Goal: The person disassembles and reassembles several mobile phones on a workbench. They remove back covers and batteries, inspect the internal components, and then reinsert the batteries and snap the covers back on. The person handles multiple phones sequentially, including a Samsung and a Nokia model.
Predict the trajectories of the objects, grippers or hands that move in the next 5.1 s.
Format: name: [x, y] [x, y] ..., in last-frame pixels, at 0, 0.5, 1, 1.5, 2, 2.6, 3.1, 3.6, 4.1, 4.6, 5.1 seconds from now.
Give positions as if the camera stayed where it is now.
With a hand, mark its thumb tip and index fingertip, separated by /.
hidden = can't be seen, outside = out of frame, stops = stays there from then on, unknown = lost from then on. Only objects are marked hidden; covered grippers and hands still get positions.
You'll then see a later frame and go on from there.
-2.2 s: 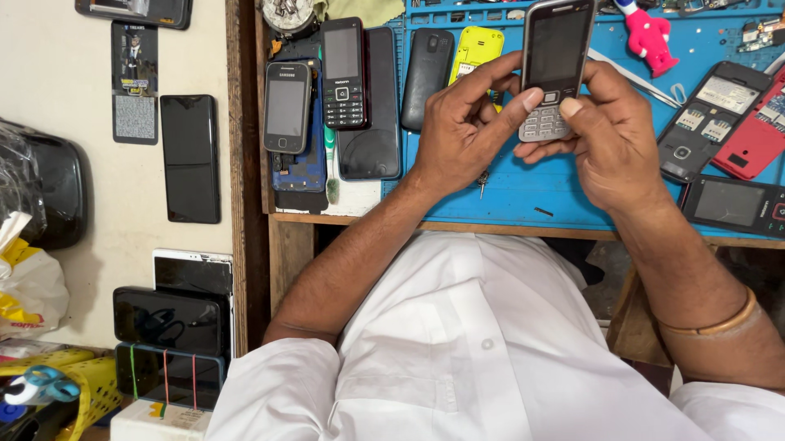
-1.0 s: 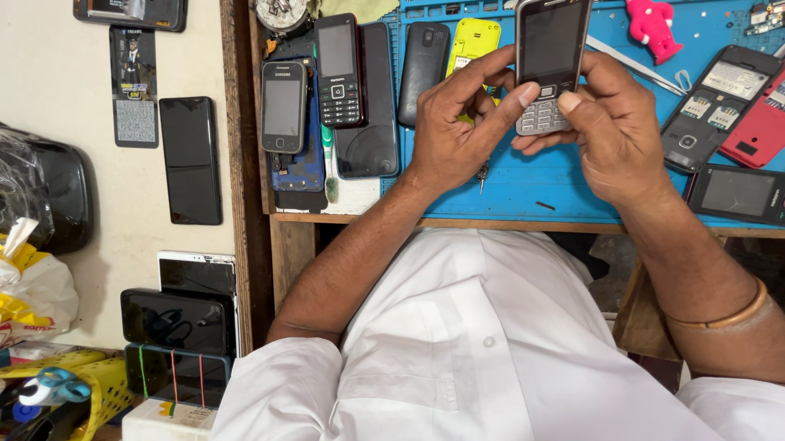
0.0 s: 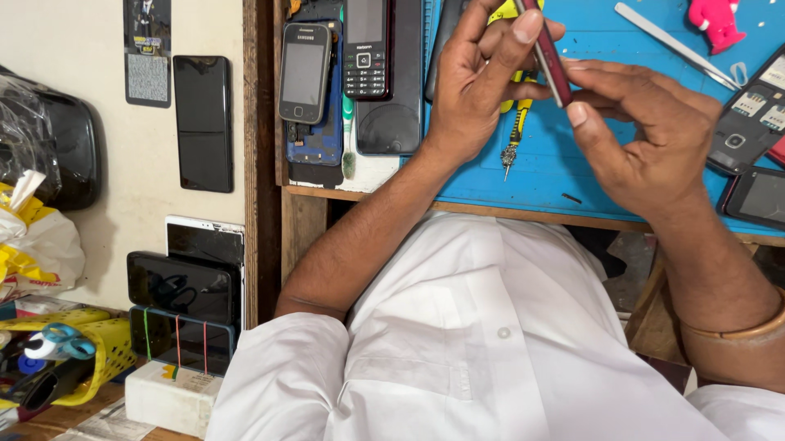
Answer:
silver and maroon keypad phone: [540, 43] [537, 53] [539, 49] [540, 53] [536, 38] [543, 51] [546, 53] [541, 58] [545, 61] [545, 66] [555, 59]
maroon phone back cover: [546, 43] [545, 53] [547, 48] [548, 52] [542, 37] [547, 51] [553, 53] [551, 57] [555, 60] [559, 65] [561, 60]
left hand: [521, 30]/outside [517, 28]/outside [506, 23]/outside [506, 20]/[531, 6] [494, 12]/[537, 17] [541, 38]/outside [542, 49]/outside [542, 54]/outside [548, 70]/[539, 2] [556, 73]/[546, 17] [565, 82]/outside
right hand: [574, 100]/[579, 72] [570, 105]/[575, 95] [576, 114]/[580, 99] [580, 103]/[589, 91] [576, 103]/[584, 88] [556, 107]/[576, 77] [557, 108]/[564, 73] [550, 115]/[592, 61] [557, 124]/[589, 69] [560, 123]/[590, 65] [574, 119]/[603, 48]

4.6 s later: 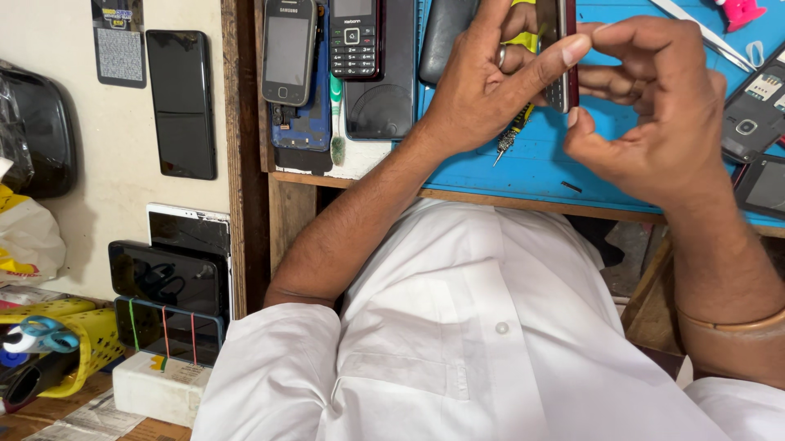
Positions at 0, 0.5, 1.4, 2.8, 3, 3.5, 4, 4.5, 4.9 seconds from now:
silver and maroon keypad phone: [558, 43] [569, 36] [613, 65] [561, 38] [560, 43] [538, 37] [540, 48] [543, 55] [535, 49]
maroon phone back cover: [572, 43] [576, 36] [634, 69] [619, 12] outside [599, 99] stops
black and silver Samsung battery: hidden hidden hidden [574, 53] [566, 59] [532, 57] [538, 65] [566, 71] [550, 77]
left hand: [569, 51]/outside [579, 61]/outside [615, 117]/outside [549, 32]/outside [543, 25]/outside outside/[575, 23] [507, 25]/[566, 40] [521, 18]/[573, 44] [504, 15]/[560, 47]
right hand: [571, 107]/[609, 43] [587, 102]/[626, 23] [625, 88]/[670, 28] [661, 69]/[669, 30] [702, 49]/[735, 2] [646, 85]/[685, 41] [571, 116]/[579, 73] [572, 92]/[591, 70] [583, 79]/[567, 79]

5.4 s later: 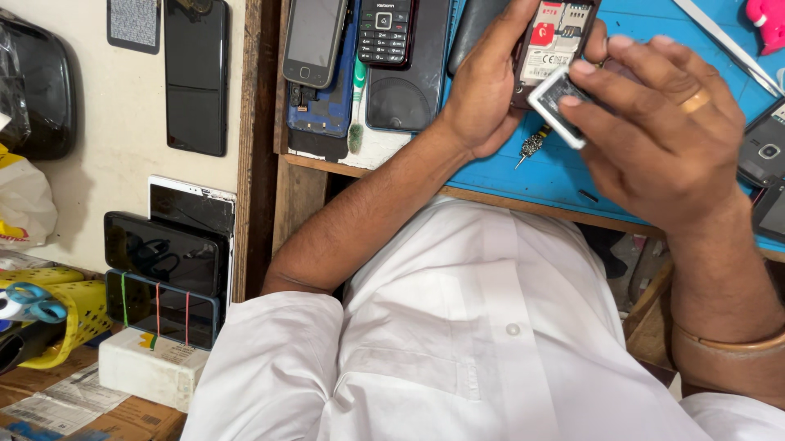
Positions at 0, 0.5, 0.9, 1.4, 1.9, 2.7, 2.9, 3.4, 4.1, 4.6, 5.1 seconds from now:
silver and maroon keypad phone: [558, 31] [559, 31] [565, 32] [567, 41] [548, 36] [552, 34] [547, 34] [569, 50] [584, 67] [568, 49] [556, 54]
black and silver Samsung battery: [567, 104] [745, 29] [728, 42] [733, 43] [737, 61] [723, 77] [720, 81] [724, 52] [716, 55] [705, 36] [654, 141]
left hand: outside/[585, 39] outside/[589, 40] outside/[592, 44] [547, 8]/[578, 4] outside/[583, 33] outside/[584, 32] outside/[586, 25] [511, 0]/[630, 25] [549, 37]/[628, 42] [533, 11]/outside [558, 1]/outside
right hand: [592, 119]/[580, 103] [755, 47]/[744, 39] [746, 56]/[728, 44] [746, 64]/[727, 51] [733, 65]/[717, 53] [722, 70]/[709, 58] [723, 72]/[710, 60] [751, 57]/[735, 41] [748, 57]/[732, 40] [728, 50]/[733, 27] [647, 81]/[642, 77]

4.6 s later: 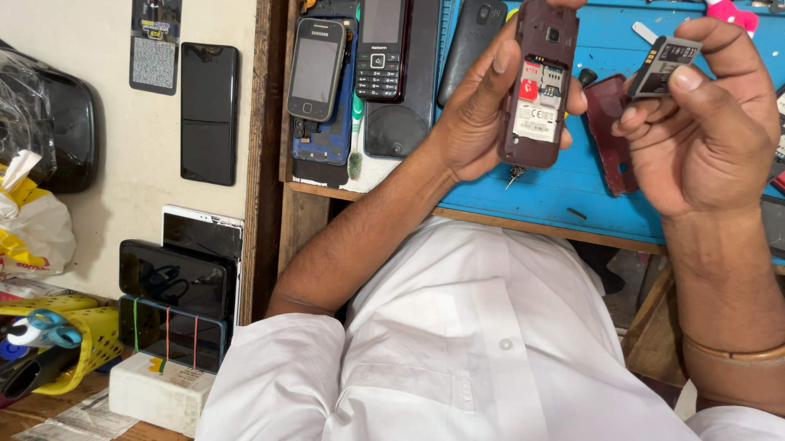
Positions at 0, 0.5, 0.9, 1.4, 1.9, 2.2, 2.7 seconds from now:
silver and maroon keypad phone: [540, 83] [528, 88] [561, 85] [520, 78] [534, 185] [531, 173] [519, 169]
black and silver Samsung battery: [662, 69] [623, 162] [617, 181] [648, 127] [638, 118] [633, 97] [640, 90]
left hand: [504, 53]/[561, 4] [525, 44]/[525, 31] [519, 51]/[547, 17] [490, 29]/[525, 24] [611, 129]/[606, 145] [593, 93]/[603, 134] [594, 92]/[593, 116]
right hand: [683, 81]/[686, 61] [611, 110]/[608, 106] [592, 124]/[583, 137] [695, 61]/[664, 33] [658, 101]/[688, 38] [645, 115]/[656, 49] [645, 85]/[654, 63]

